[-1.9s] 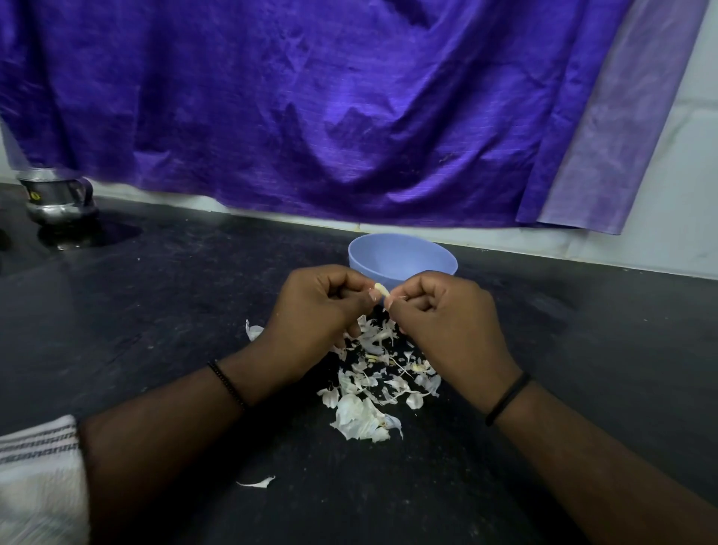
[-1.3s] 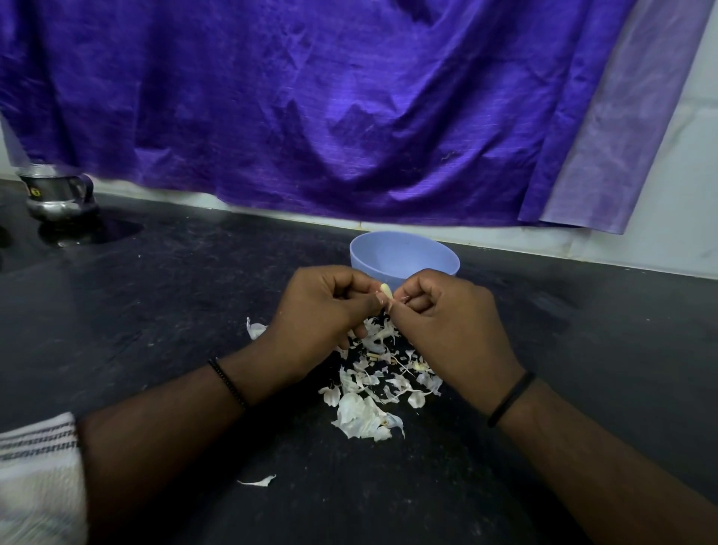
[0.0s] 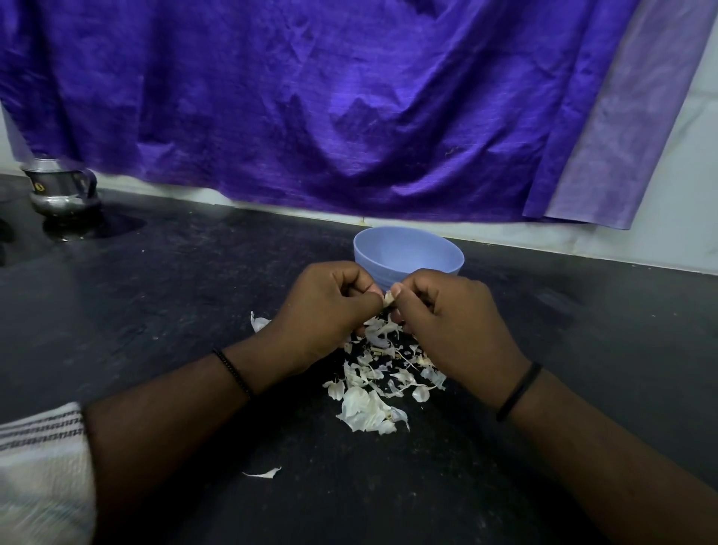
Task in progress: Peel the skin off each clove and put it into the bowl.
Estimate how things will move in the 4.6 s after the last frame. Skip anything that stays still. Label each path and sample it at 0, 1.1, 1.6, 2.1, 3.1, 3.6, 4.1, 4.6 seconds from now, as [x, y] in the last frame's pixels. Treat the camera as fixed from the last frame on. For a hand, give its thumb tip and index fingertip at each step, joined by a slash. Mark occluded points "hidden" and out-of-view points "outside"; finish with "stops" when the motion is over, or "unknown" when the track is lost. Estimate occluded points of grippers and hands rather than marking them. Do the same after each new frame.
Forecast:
small garlic clove: [388, 298] [397, 276] [398, 287] [397, 285] [402, 281] [397, 290] [388, 292] [387, 296]
left hand: [381, 297]/[375, 304] [386, 263]/[380, 290] [385, 281]/[383, 306] [384, 281]/[384, 304] [386, 286]/[387, 304] [403, 303]/[393, 306] [380, 291]/[381, 302] [379, 295]/[387, 303]
right hand: [397, 284]/[396, 308] [412, 264]/[404, 289] [403, 262]/[401, 306] [401, 261]/[402, 302] [408, 261]/[409, 301] [402, 264]/[390, 304] [399, 288]/[391, 289] [391, 292]/[393, 296]

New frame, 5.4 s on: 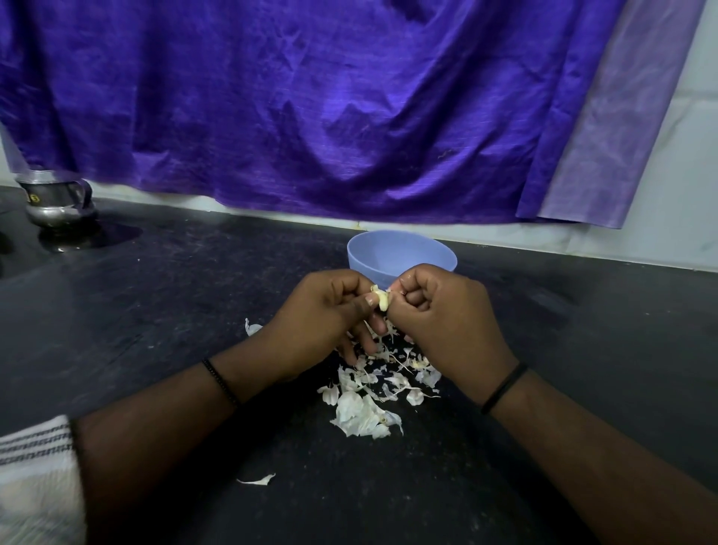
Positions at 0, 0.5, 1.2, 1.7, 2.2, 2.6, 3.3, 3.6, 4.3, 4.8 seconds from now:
left hand: [373, 298]/[379, 309] [380, 300]/[380, 312] [379, 302]/[385, 314] [372, 300]/[375, 317] [387, 320]/[375, 306] [383, 303]/[379, 305] [377, 299]/[375, 301] [373, 287]/[383, 298] [374, 298]/[382, 308] [377, 298]/[385, 309]
right hand: [390, 296]/[391, 301] [389, 292]/[389, 293] [398, 289]/[399, 297] [379, 294]/[376, 291] [391, 288]/[393, 300] [392, 284]/[391, 301] [389, 290]/[381, 290] [392, 290]/[384, 290] [383, 291]/[386, 299] [387, 294]/[389, 301]

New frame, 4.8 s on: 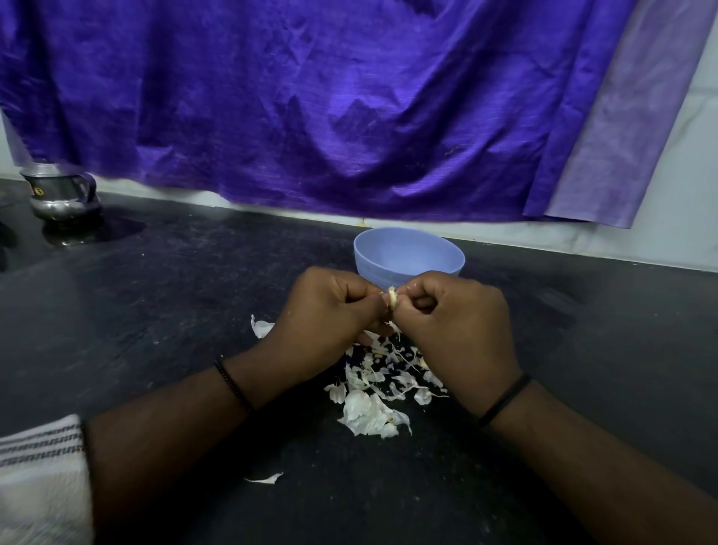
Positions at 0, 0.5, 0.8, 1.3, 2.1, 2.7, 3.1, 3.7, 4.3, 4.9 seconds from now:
small garlic clove: [393, 298] [390, 287] [390, 288] [393, 292] [383, 290] [387, 289] [380, 304] [376, 296] [376, 303] [392, 300]
left hand: [385, 295]/[393, 307] [390, 295]/[391, 299] [387, 293]/[389, 298] [389, 290]/[394, 307] [385, 291]/[383, 310] [391, 292]/[389, 312] [382, 308]/[376, 329] [381, 308]/[381, 313] [380, 316]/[376, 317] [374, 311]/[372, 321]
right hand: [395, 292]/[397, 299] [397, 292]/[395, 294] [397, 290]/[398, 294] [402, 292]/[402, 291] [384, 286]/[401, 296] [397, 287]/[400, 301] [402, 285]/[407, 297] [388, 320]/[405, 319] [394, 305]/[384, 284] [396, 300]/[401, 298]

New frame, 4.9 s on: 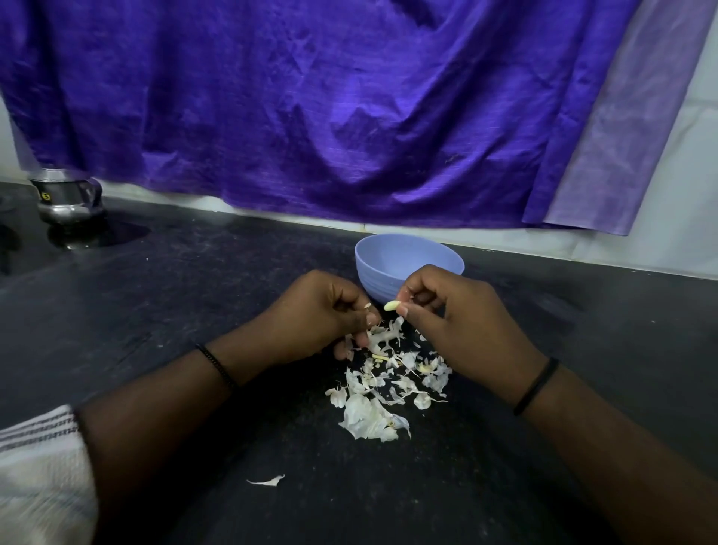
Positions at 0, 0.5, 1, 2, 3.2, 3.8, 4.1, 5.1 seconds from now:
small garlic clove: [393, 306] [418, 264] [402, 277] stops
slender garlic clove: hidden hidden hidden hidden [415, 298] [398, 299] [396, 293] [381, 293]
left hand: [374, 316]/[372, 326] [375, 306]/[359, 321] [359, 317]/[377, 295] [375, 299]/[361, 308] [358, 288]/[363, 312] [387, 303]/[388, 297] [384, 296]/[380, 291] [377, 298]/[372, 293]
right hand: [396, 306]/[401, 304] [415, 266]/[425, 265] [423, 228]/[414, 231] [391, 336]/[380, 327] [398, 296]/[397, 300] [402, 279]/[399, 293] [389, 298]/[388, 292] [387, 294]/[382, 298]

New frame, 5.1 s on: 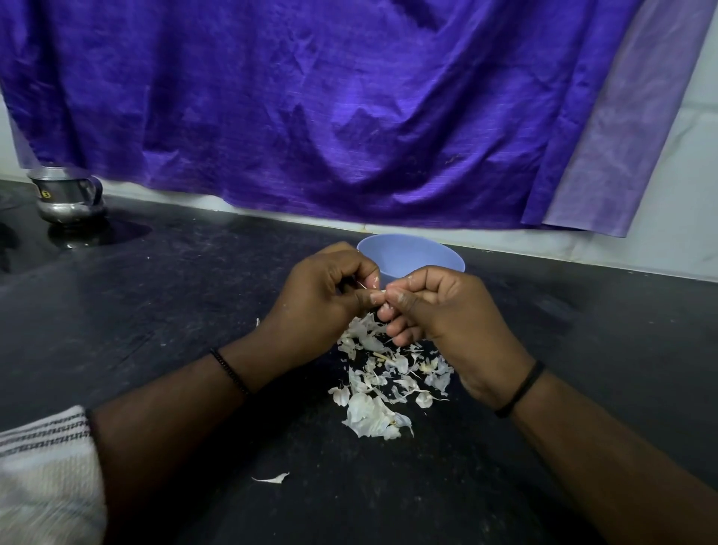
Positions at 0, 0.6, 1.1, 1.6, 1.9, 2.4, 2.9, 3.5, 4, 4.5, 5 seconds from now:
slender garlic clove: [384, 292] [386, 291] [390, 280] [398, 279] [413, 268] [412, 267] [391, 280] [390, 288] [391, 287] [396, 288] [390, 288]
left hand: [380, 297]/[374, 293] [381, 287]/[373, 283] [382, 279]/[375, 276] [385, 285]/[375, 281] [381, 287]/[374, 281] [366, 262]/[377, 244] [385, 284]/[384, 274] [387, 297]/[389, 286] [388, 295]/[393, 282] [386, 289]/[395, 287] [388, 289]/[391, 295]
right hand: [389, 294]/[384, 298] [386, 288]/[372, 295] [391, 278]/[378, 290] [395, 282]/[390, 273] [414, 269]/[411, 257] [410, 264]/[399, 253] [396, 276]/[388, 281] [392, 287]/[392, 293] [394, 283]/[395, 292] [399, 283]/[404, 291] [394, 289]/[399, 295]

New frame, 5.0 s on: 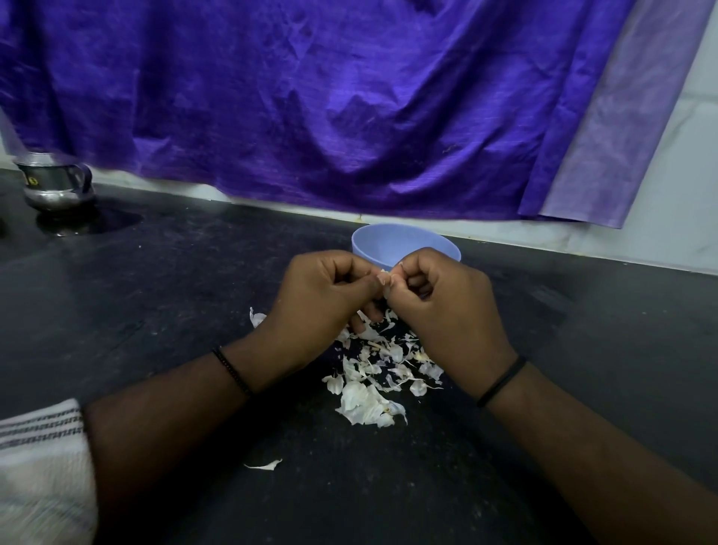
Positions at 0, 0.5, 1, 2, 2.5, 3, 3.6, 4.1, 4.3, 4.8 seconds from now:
left hand: [382, 277]/[385, 284] [378, 273]/[383, 281] [376, 273]/[380, 277] [366, 266]/[366, 270] [368, 271]/[370, 274] [371, 275]/[380, 281] [374, 283]/[378, 283] [372, 286]/[375, 289] [372, 286]/[375, 289] [367, 274]/[370, 279]
right hand: [389, 278]/[393, 284] [396, 276]/[389, 282] [388, 276]/[387, 282] [380, 285]/[392, 296] [383, 281]/[385, 279] [399, 272]/[393, 274] [403, 269]/[398, 279] [403, 271]/[395, 279] [402, 272]/[394, 278] [404, 260]/[392, 269]

